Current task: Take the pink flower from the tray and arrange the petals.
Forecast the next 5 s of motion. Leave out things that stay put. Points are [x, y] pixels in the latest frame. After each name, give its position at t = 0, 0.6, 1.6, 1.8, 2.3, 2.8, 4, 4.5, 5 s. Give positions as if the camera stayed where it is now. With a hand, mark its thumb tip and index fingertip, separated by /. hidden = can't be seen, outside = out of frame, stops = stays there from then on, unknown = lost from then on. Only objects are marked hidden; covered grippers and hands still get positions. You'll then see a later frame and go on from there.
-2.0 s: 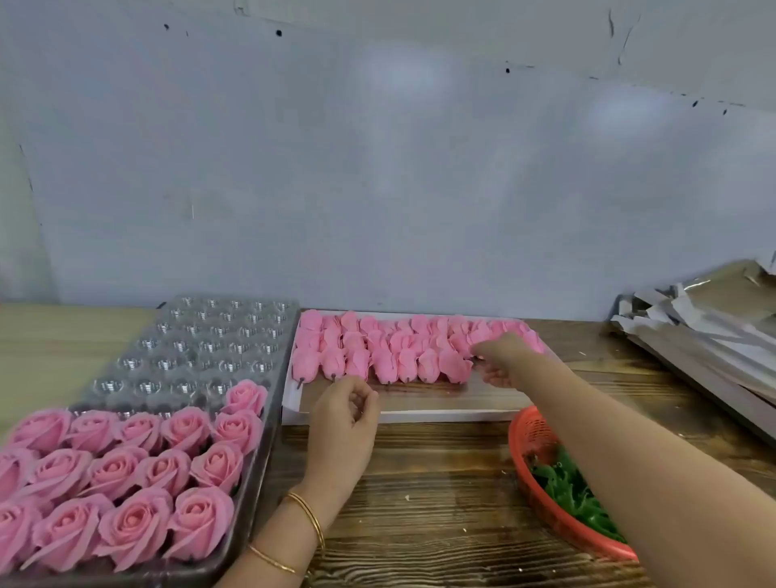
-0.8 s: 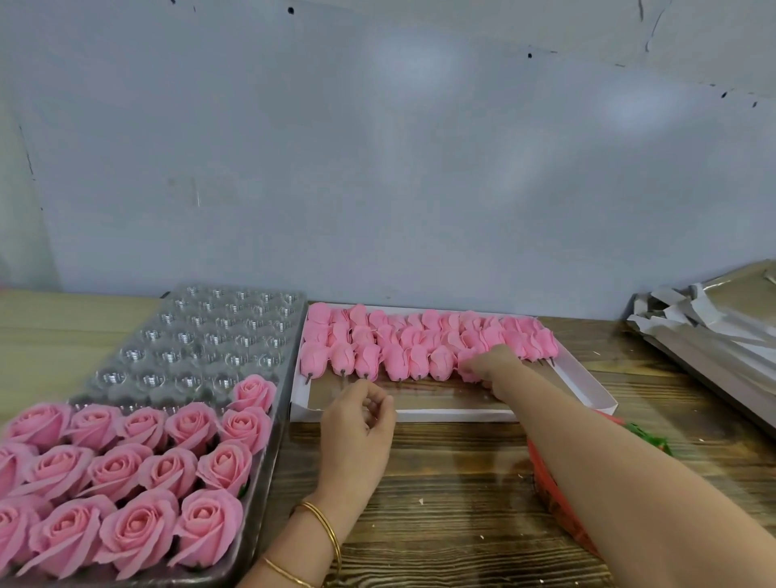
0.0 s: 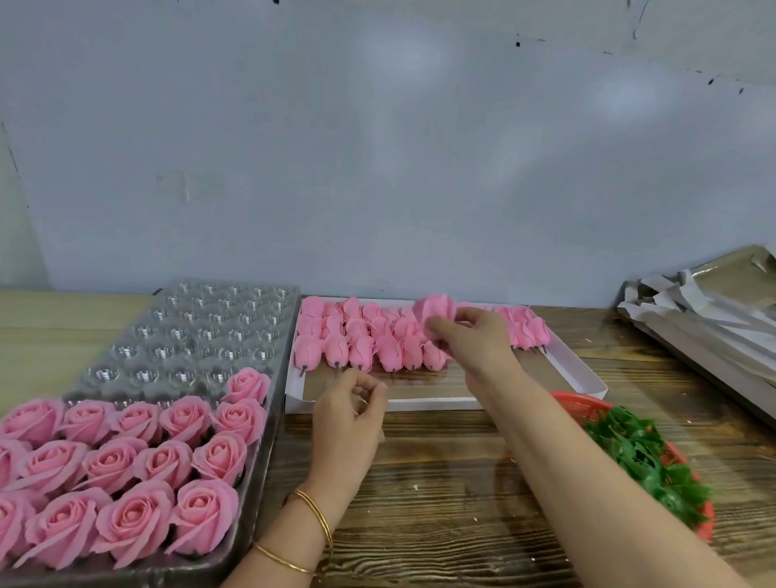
pink artificial rose: [434, 314] [383, 390] [390, 411] [386, 403] [374, 395] [377, 401] [380, 405] [372, 410] [385, 407]
left hand: [385, 385]/[386, 393] [429, 406]/[419, 380] [423, 415]/[434, 418] [423, 399]/[419, 408] [416, 405]/[423, 397] [427, 400]/[426, 397] [419, 392]/[408, 411] [401, 401]/[418, 402] [428, 407]/[422, 404]
right hand: [430, 329]/[437, 333] [385, 418]/[382, 389] [390, 407]/[396, 395] [416, 400]/[404, 396] [371, 444]/[386, 377] [384, 440]/[386, 378] [406, 408]/[404, 372] [369, 399]/[371, 383] [423, 411]/[384, 386]

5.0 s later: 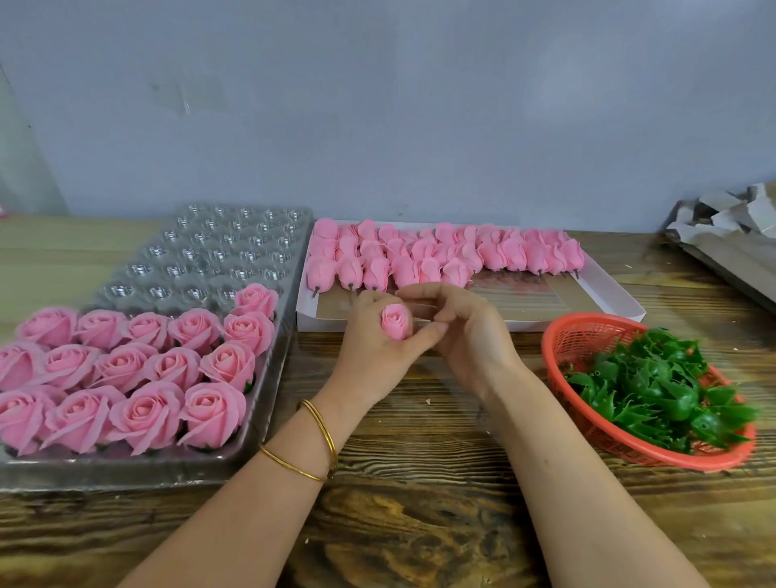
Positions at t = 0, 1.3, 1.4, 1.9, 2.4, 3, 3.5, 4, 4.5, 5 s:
pink artificial rose: [395, 321] [376, 307] [381, 309] [373, 308] [383, 313] [381, 313] [379, 314] [379, 323] [380, 317] [372, 309]
left hand: [442, 322]/[435, 316] [410, 288]/[418, 299] [418, 295]/[418, 302] [407, 286]/[411, 319] [424, 304]/[419, 308] [419, 302]/[417, 309] [417, 294]/[408, 320] [419, 308]/[420, 330] [416, 293]/[414, 322] [410, 288]/[404, 312]
right hand: [436, 325]/[396, 302] [377, 355]/[383, 300] [379, 355]/[387, 295] [382, 354]/[380, 306] [386, 355]/[382, 296] [384, 354]/[388, 293] [403, 308]/[402, 286] [382, 314]/[389, 297] [413, 298]/[397, 304] [369, 353]/[373, 312]

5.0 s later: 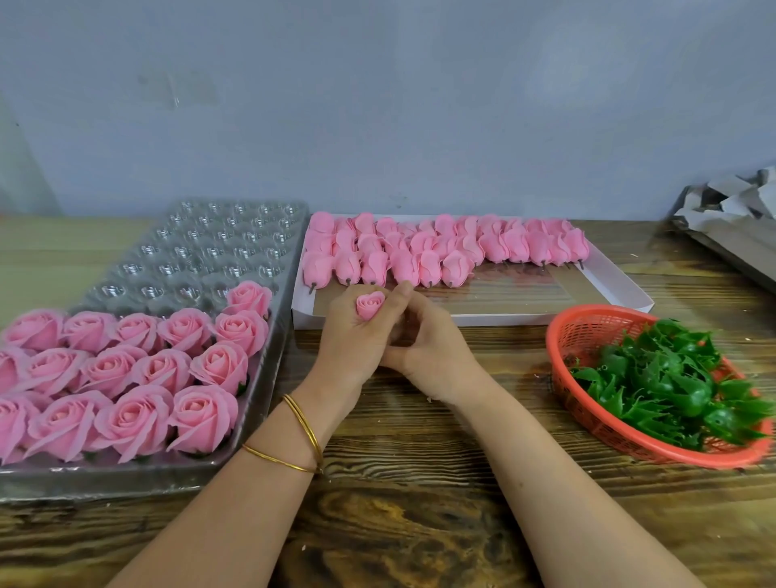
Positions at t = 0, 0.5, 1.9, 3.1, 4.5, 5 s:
left hand: [408, 283]/[402, 308] [417, 285]/[403, 325] [419, 292]/[415, 302] [411, 294]/[408, 312] [400, 283]/[386, 310] [411, 287]/[406, 309]
right hand: [366, 351]/[370, 308] [377, 347]/[376, 334] [376, 342]/[362, 307] [401, 305]/[399, 299] [396, 350]/[381, 318] [371, 345]/[367, 310]

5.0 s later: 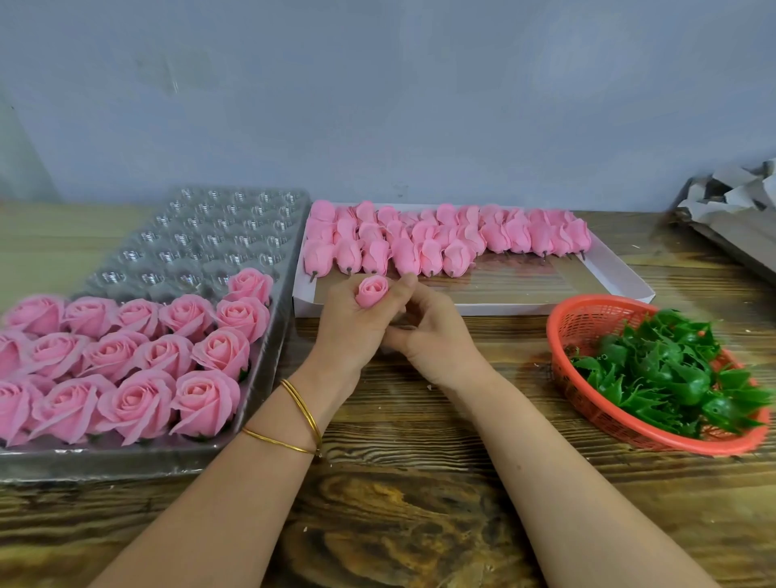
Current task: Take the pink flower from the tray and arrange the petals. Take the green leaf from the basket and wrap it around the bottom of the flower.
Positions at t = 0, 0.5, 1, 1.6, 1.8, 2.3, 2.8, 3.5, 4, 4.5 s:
pink artificial rose: [371, 291] [364, 288] [366, 291] [369, 290] [367, 291] [374, 306] [376, 304] [371, 295] stops
left hand: [413, 275]/[407, 297] [405, 260]/[401, 303] [407, 270]/[399, 307] [408, 274]/[413, 281] [405, 272]/[411, 278] [414, 281]/[420, 300] [410, 279]/[411, 316] [401, 271]/[398, 314] stops
right hand: [371, 333]/[368, 298] [369, 340]/[371, 308] [372, 327]/[367, 314] [374, 331]/[371, 307] [387, 325]/[377, 309] [377, 294]/[390, 291] [379, 288]/[392, 295] [611, 270]/[635, 254] [620, 321]/[626, 304] [620, 326]/[605, 304]

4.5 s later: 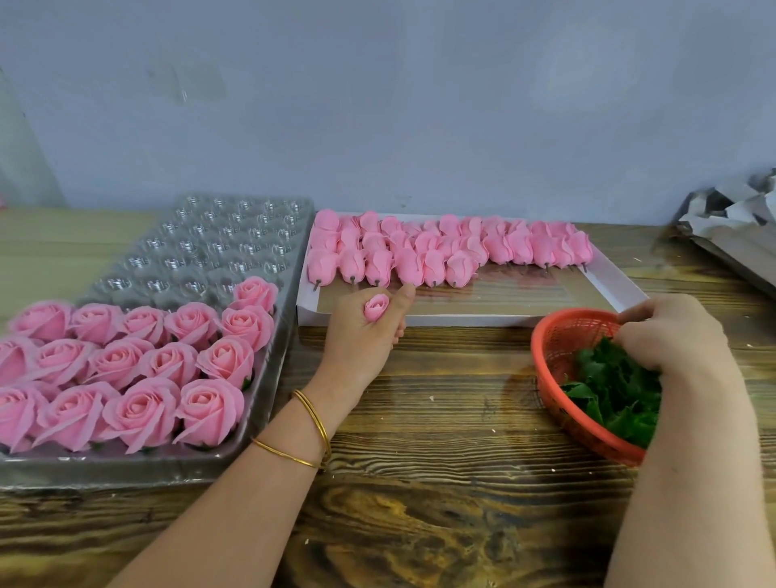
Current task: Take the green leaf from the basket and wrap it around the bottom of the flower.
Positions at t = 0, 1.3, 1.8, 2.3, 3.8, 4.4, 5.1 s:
pink artificial rose: [376, 307] [375, 307] [375, 307] [375, 306] [352, 302] [363, 308] [366, 311]
green plastic leaf base: hidden [661, 299] [676, 291] [692, 282] [411, 312] [381, 326] [380, 330]
left hand: [409, 283]/[404, 325] [408, 282]/[403, 324] [406, 282]/[404, 322] [407, 282]/[404, 322] [361, 258]/[386, 303] [360, 257]/[387, 300] [368, 262]/[392, 309]
right hand: [623, 339]/[608, 317] [604, 283]/[632, 294] [666, 262]/[658, 276] [633, 286]/[666, 293] [404, 315]/[406, 300] [380, 333]/[369, 310] [384, 351]/[373, 315]

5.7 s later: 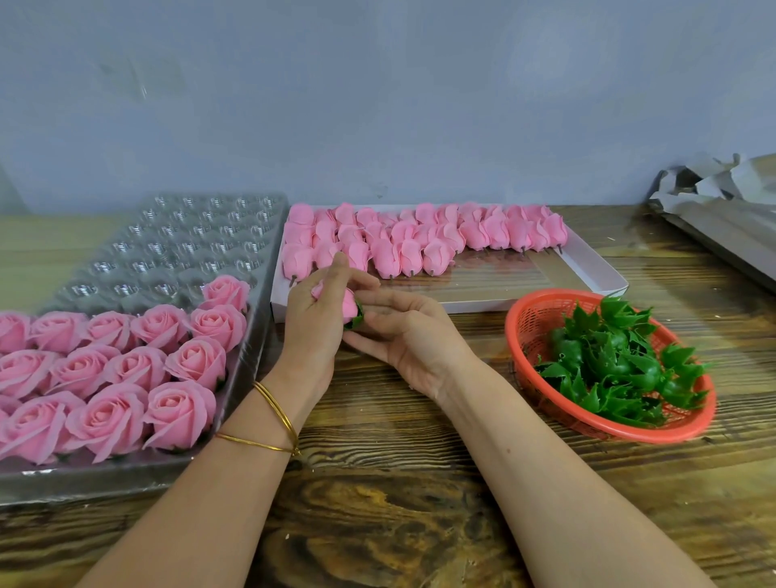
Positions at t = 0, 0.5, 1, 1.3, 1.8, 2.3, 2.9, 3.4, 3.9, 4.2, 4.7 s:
left hand: [342, 252]/[376, 282] [346, 251]/[381, 280] [343, 253]/[372, 292] [349, 254]/[383, 273] [348, 256]/[365, 303] [350, 259]/[378, 293] [355, 256]/[382, 293] [352, 258]/[361, 306] [353, 254]/[382, 282] [352, 257]/[382, 271] [353, 259]/[374, 262]
right hand: [362, 324]/[349, 301] [354, 322]/[349, 300] [356, 318]/[344, 310] [357, 326]/[343, 303] [353, 323]/[346, 301] [356, 317]/[340, 306] [353, 331]/[346, 302] [370, 323]/[340, 303] [352, 330]/[337, 312] [349, 334]/[343, 311] [342, 331]/[342, 306]

